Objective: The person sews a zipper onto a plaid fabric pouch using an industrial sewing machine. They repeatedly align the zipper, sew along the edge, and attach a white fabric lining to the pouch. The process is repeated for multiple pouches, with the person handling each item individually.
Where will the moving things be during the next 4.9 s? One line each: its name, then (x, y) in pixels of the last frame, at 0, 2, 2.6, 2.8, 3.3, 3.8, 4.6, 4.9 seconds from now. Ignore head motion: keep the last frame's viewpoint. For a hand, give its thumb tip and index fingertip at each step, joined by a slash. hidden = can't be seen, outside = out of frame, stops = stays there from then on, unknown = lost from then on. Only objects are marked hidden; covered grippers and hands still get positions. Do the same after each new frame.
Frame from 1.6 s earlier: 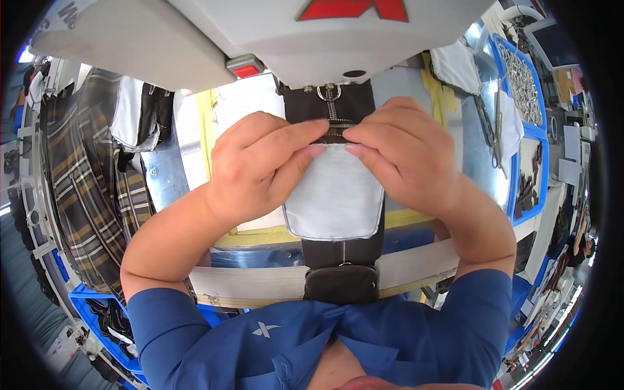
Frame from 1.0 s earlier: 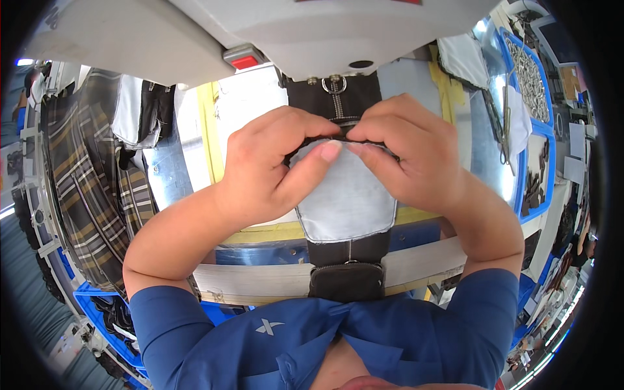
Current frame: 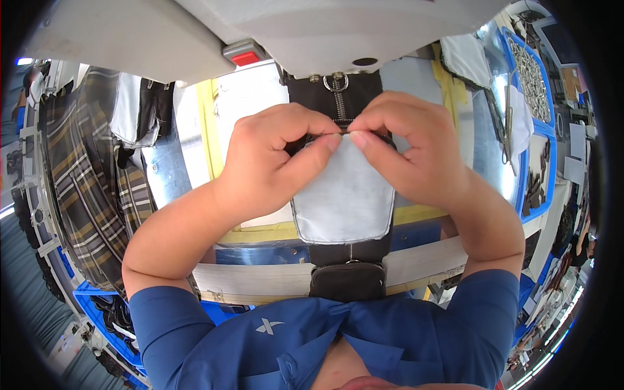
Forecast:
dark zipper panel with white-lined pocket: (344, 195) (351, 165) (351, 158) (349, 160) (350, 160) (356, 174) (338, 175) (337, 174)
left hand: (328, 142)/(325, 136) (307, 76)/(293, 60) (297, 92)/(292, 74) (295, 89)/(294, 72) (264, 104)/(282, 82) (333, 191)/(326, 154) (287, 172)/(318, 124) (295, 165)/(311, 125)
right hand: (359, 136)/(362, 133) (352, 62)/(371, 63) (357, 66)/(374, 68) (356, 67)/(372, 67) (356, 66)/(373, 71) (366, 69)/(374, 69) (347, 66)/(345, 54) (357, 72)/(358, 59)

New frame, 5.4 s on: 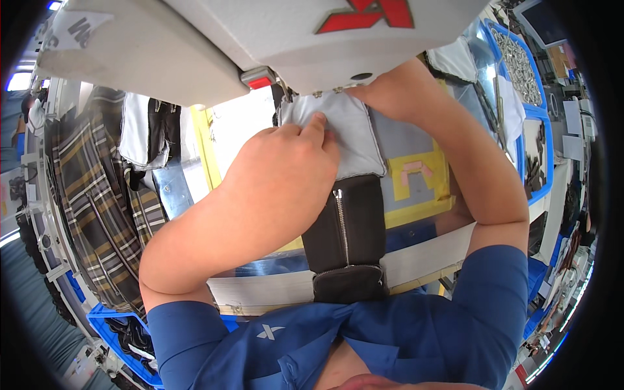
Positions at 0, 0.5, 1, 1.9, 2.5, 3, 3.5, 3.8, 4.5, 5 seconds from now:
dark zipper panel with white-lined pocket: (344, 180) (343, 181) (342, 181) (354, 175) (380, 200) (557, 228) (568, 297) (538, 260) hidden hidden
plaid zipper panel with dark backing: (88, 210) (88, 210) (88, 210) (88, 210) (88, 210) (88, 210) (88, 210) (88, 210) (88, 210) (97, 268)
left hand: (301, 187)/(317, 140) (299, 186)/(317, 139) (297, 187)/(313, 141) (304, 178)/(340, 131) (349, 170)/(365, 154) (352, 134)/(358, 114) (334, 129)/(335, 113) (342, 165)/(347, 136) (158, 123)/(145, 131) (113, 155)/(97, 164)
right hand: (353, 79)/(351, 67) (352, 77)/(350, 65) (351, 76)/(353, 70) (366, 68)/(372, 70) (412, 157)/(403, 102) unknown

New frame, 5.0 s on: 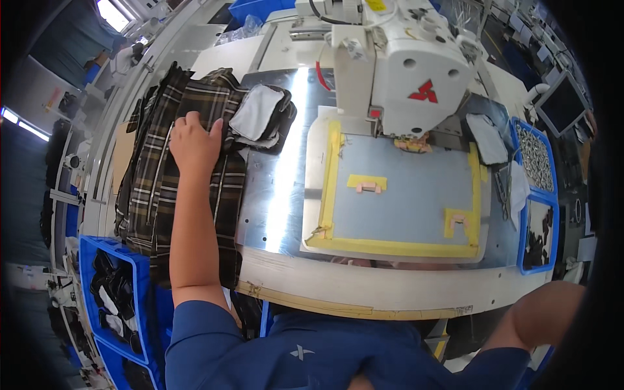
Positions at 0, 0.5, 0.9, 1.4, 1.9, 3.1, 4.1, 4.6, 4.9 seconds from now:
plaid zipper panel with dark backing: (175, 171) (184, 151) (438, 135) (424, 203) (431, 225) (427, 241) (410, 241) (403, 252) (396, 253)
left hand: (215, 119)/(196, 118) (162, 126)/(160, 129) (233, 116)/(260, 68) (406, 212)/(414, 195) (418, 220)/(419, 200) (391, 243)/(398, 226) (389, 257)/(388, 269) (382, 257)/(377, 268) (386, 270)/(392, 281)
right hand: (584, 239)/(566, 222) (441, 230)/(441, 234) (396, 210)/(386, 226) (404, 248)/(395, 229) (438, 210)/(431, 183) (417, 239)/(413, 198) (407, 237)/(406, 200) (423, 247)/(422, 224) (424, 254)/(420, 244)

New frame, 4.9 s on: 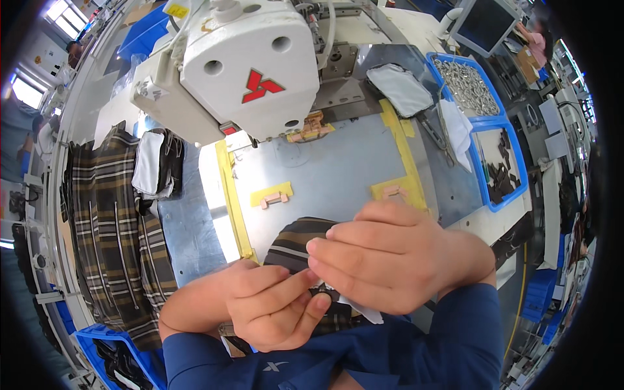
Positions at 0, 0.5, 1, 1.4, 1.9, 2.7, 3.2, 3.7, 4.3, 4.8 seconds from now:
plaid zipper panel with dark backing: (310, 273) (306, 275) (307, 275) (309, 276) (308, 279) (312, 279) (318, 273) (319, 274) (323, 243) (334, 224)
left hand: (309, 290)/(316, 303) (314, 296)/(317, 313) (300, 285)/(305, 290) (300, 327)/(270, 287) (296, 292)/(298, 294) (303, 291)/(311, 294) (312, 301)/(311, 293) (309, 291)/(318, 282) (313, 189)/(309, 181) (320, 202)/(310, 155)
right hand: (339, 267)/(324, 263) (338, 283)/(328, 276) (344, 280)/(326, 267) (345, 281)/(341, 272) (342, 289)/(337, 283) (341, 293)/(336, 290) (344, 293)/(338, 285) (345, 286)/(340, 281) (324, 180)/(331, 178) (320, 146)/(334, 145)

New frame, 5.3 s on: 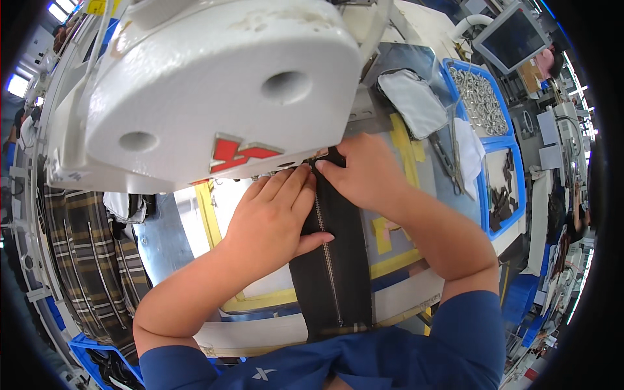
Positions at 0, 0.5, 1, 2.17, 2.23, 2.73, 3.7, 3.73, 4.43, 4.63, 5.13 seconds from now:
plaid zipper panel with dark backing: (330, 249) (328, 252) (328, 248) (334, 253) (327, 250) (328, 246) (328, 248) (328, 248) (327, 247) (327, 247) (309, 251)
small dark leather tab: hidden hidden hidden (496, 183) (501, 168) (315, 166) (316, 181) (315, 181) (312, 177) (313, 177) (291, 168)
left hand: (324, 236)/(309, 178) (323, 238)/(309, 181) (316, 239)/(308, 179) (313, 235)/(307, 175) (316, 235)/(308, 175) (324, 245)/(321, 209) (323, 247)/(320, 210) (323, 247)/(320, 210) (320, 239)/(306, 186) (318, 240)/(305, 187) (304, 234)/(282, 184)
right hand: (323, 165)/(342, 166) (321, 215)/(319, 185) (325, 217)/(326, 186) (497, 185)/(501, 183) (500, 175)/(504, 173) (322, 165)/(321, 157) (332, 188)/(320, 173) (330, 188)/(319, 172) (327, 188)/(316, 178) (329, 190)/(319, 181) (313, 189)/(303, 177)

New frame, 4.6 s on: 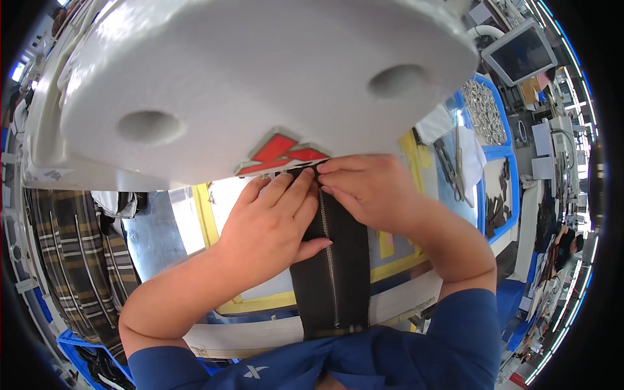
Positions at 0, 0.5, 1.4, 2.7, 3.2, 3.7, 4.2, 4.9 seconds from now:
plaid zipper panel with dark backing: (330, 249) (311, 252) (311, 251) (326, 249) stops
small dark leather tab: (318, 175) (296, 165) (297, 169) hidden hidden hidden hidden hidden
silver metal D-ring: hidden hidden hidden (481, 114) (479, 127) (415, 132) (327, 185) hidden
left hand: (320, 242)/(310, 186) (306, 235)/(286, 182) (307, 235)/(285, 183) (313, 230)/(303, 181) (317, 231)/(306, 182) (319, 237)/(316, 202) (326, 244)/(322, 194) (323, 243)/(318, 187)
right hand: (334, 190)/(324, 180) (318, 188)/(308, 175) (318, 192)/(308, 174) (477, 119)/(477, 116) (481, 131)/(483, 130) (429, 118)/(426, 119) (344, 180)/(335, 173) (330, 170)/(331, 163)

